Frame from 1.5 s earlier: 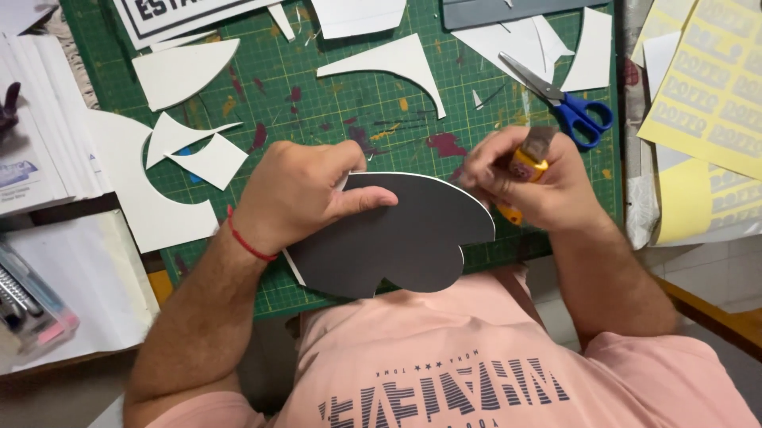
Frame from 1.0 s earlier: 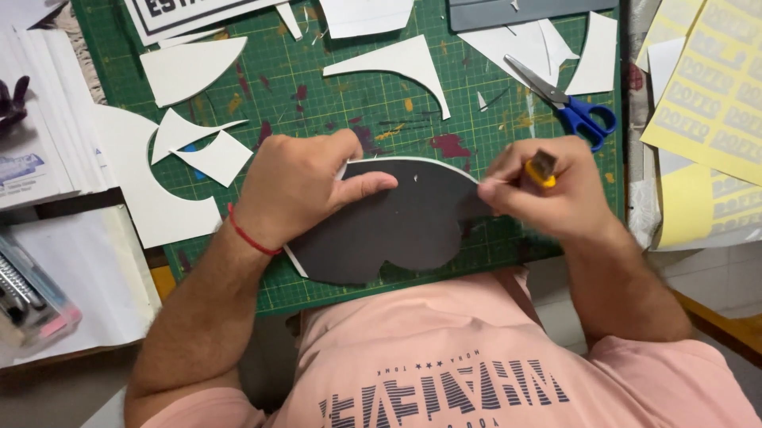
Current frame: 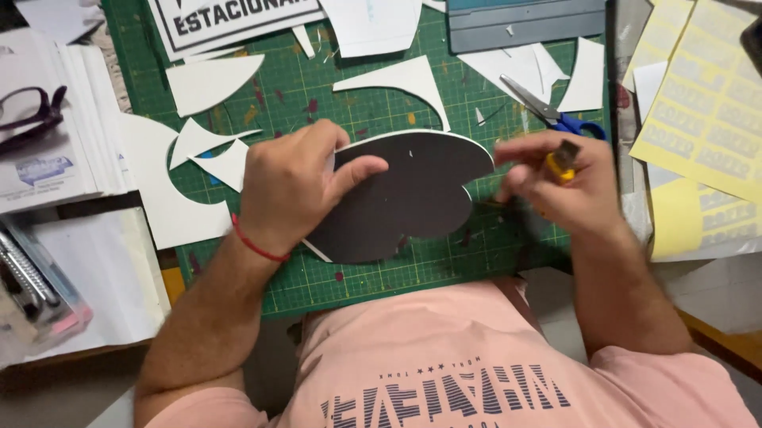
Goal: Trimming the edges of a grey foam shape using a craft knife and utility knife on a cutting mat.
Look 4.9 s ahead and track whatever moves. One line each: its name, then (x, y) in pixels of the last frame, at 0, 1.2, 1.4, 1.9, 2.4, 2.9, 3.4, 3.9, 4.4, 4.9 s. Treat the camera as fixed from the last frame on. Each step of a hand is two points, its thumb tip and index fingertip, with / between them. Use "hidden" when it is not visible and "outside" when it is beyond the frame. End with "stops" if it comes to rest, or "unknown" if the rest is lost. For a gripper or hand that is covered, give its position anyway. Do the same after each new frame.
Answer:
grey and white lobed foam shape: (393, 197) (412, 182) (413, 170) (416, 170) (416, 186) (395, 178) (389, 186) (393, 189) (395, 198) (404, 209)
yellow utility knife: (560, 166) (557, 287) (545, 284) (558, 273) (609, 211) hidden hidden hidden (497, 216) (529, 213)
left hand: (382, 168)/(334, 158) (456, 257)/(438, 245) (436, 245)/(431, 240) (356, 189)/(350, 204) (357, 219)/(389, 197) (384, 228)/(395, 196) (378, 244)/(398, 205) (381, 251)/(398, 210) (379, 265)/(398, 221) (374, 275)/(400, 233)
right hand: (508, 177)/(500, 151) (509, 255)/(496, 228) (503, 250)/(492, 232) (517, 246)/(506, 224) (618, 231)/(590, 207) (475, 245)/(460, 223) (488, 200)/(480, 197) (491, 231)/(471, 219) (502, 220)/(485, 225) (543, 164)/(507, 177)

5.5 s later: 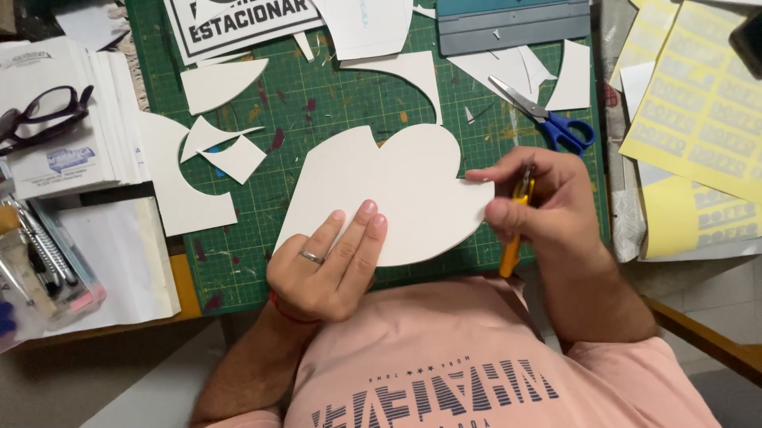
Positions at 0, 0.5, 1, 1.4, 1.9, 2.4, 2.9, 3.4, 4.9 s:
grey and white lobed foam shape: (383, 196) (376, 190) (370, 190) (366, 194) (372, 195) (348, 171) (354, 161) (355, 161) (433, 102)
yellow utility knife: (517, 224) (501, 233) (481, 212) (485, 184) (506, 206) (528, 203) (508, 215) (509, 218) (584, 188)
left hand: (362, 253)/(385, 220) (356, 251)/(378, 215) (359, 258)/(374, 218) (355, 257)/(372, 220) (359, 253)/(380, 222) (356, 221)/(370, 204) (373, 216)/(387, 201) (380, 214)/(390, 203) (361, 118)/(279, 64)
right hand: (481, 210)/(479, 180) (481, 228)/(462, 227) (480, 215)/(464, 214) (487, 186)/(467, 182) (464, 229)/(464, 186) (491, 153)/(485, 113) (470, 196)/(459, 164) (471, 194)/(462, 168) (589, 131)/(576, 110)

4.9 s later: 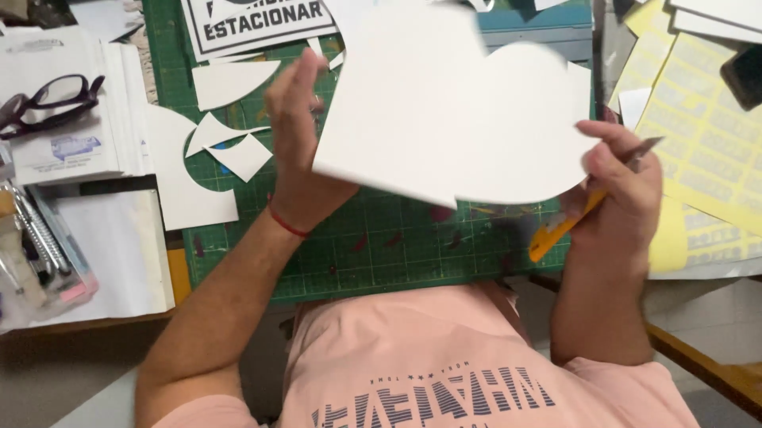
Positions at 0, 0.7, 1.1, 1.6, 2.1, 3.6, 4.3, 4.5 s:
grey and white lobed foam shape: (446, 113) (392, 202) (388, 198) (401, 211) (415, 189) (401, 140) stops
yellow utility knife: (586, 204) (503, 296) (472, 301) (510, 200) (517, 198) (378, 174) stops
left hand: (376, 122)/(305, 64) (376, 167)/(364, 122) (410, 229)/(357, 153) (384, 233)/(411, 165) (370, 218)/(412, 197) (380, 214)/(369, 111) stops
right hand: (593, 151)/(581, 130) (509, 266)/(497, 272) (473, 314)/(441, 277) (501, 226)/(503, 178) (510, 222)/(516, 162) (415, 188)/(381, 172) stops

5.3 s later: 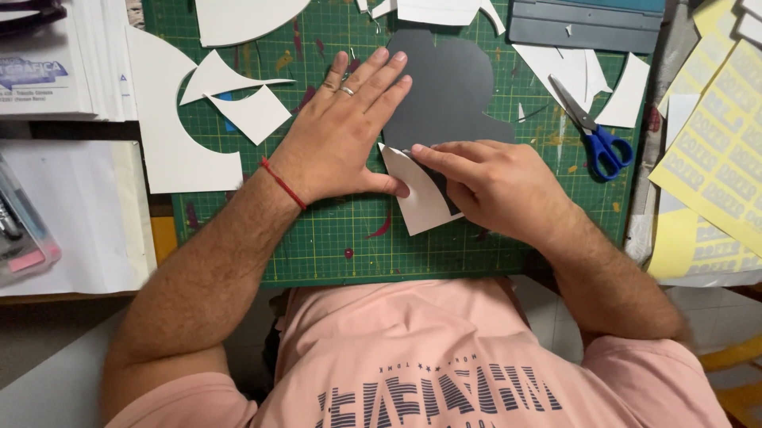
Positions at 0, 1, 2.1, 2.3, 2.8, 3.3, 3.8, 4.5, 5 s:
yellow utility knife: (408, 152) (408, 154) (413, 155) (414, 156) (416, 159) (418, 161) (422, 163) (428, 166) (431, 170)
right hand: (452, 172)/(417, 153) (454, 175)/(416, 151) (457, 184)/(420, 153) (459, 186)/(421, 154) (458, 192)/(423, 155) (461, 195)/(425, 157) (463, 197)/(431, 161) (469, 204)/(437, 164) (472, 210)/(439, 169)

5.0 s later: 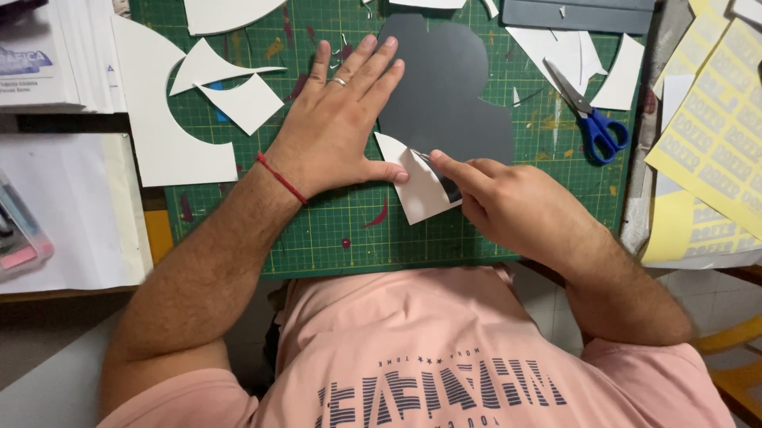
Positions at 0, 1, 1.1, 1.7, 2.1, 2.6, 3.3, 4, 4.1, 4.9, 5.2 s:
yellow utility knife: (426, 157) (431, 160) (433, 162) (435, 166) (437, 168) (439, 171) (443, 174) (446, 178) (446, 179) (452, 183) (454, 185)
right hand: (469, 196)/(435, 156) (473, 200)/(440, 160) (473, 201)/(440, 161) (475, 205)/(443, 164) (477, 208)/(445, 167) (477, 211)/(447, 170) (480, 215)/(451, 173) (481, 219)/(455, 177) (481, 220)/(456, 178) (486, 228)/(461, 183) (488, 228)/(463, 185)

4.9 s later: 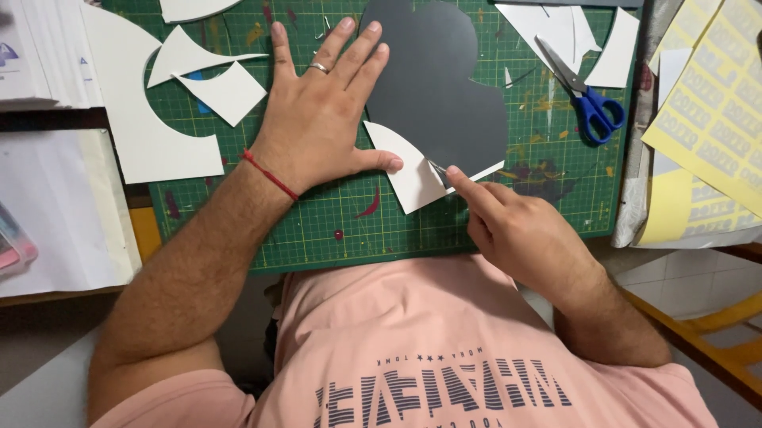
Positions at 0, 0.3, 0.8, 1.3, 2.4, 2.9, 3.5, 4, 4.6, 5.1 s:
yellow utility knife: (443, 170) (445, 172) (449, 173) (452, 175) (458, 178) (460, 182) (461, 186) (462, 188) (465, 192) (467, 198)
right hand: (479, 214)/(452, 169) (481, 215)/(454, 172) (483, 216)/(457, 173) (486, 219)/(461, 176) (491, 223)/(467, 179) (491, 227)/(469, 183) (490, 231)/(470, 186) (489, 236)/(473, 188) (489, 240)/(475, 193) (486, 247)/(477, 202)

